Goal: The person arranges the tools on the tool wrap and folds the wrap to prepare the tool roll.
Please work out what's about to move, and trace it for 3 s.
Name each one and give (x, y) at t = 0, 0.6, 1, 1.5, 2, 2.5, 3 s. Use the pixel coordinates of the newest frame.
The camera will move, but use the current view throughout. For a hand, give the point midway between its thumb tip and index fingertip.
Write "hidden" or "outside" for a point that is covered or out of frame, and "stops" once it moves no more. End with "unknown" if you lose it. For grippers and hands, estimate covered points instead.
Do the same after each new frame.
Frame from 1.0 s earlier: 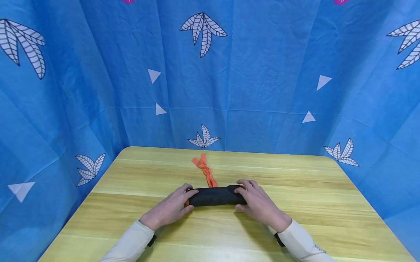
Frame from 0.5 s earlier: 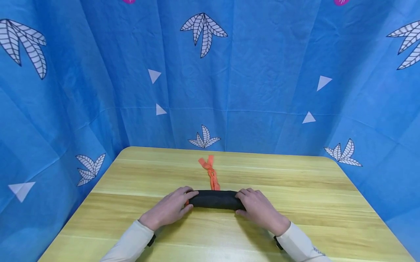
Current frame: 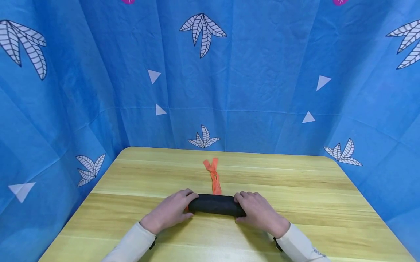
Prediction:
right hand: (237, 211) (237, 210) (236, 207) (239, 207) (237, 202) (239, 202) (240, 208)

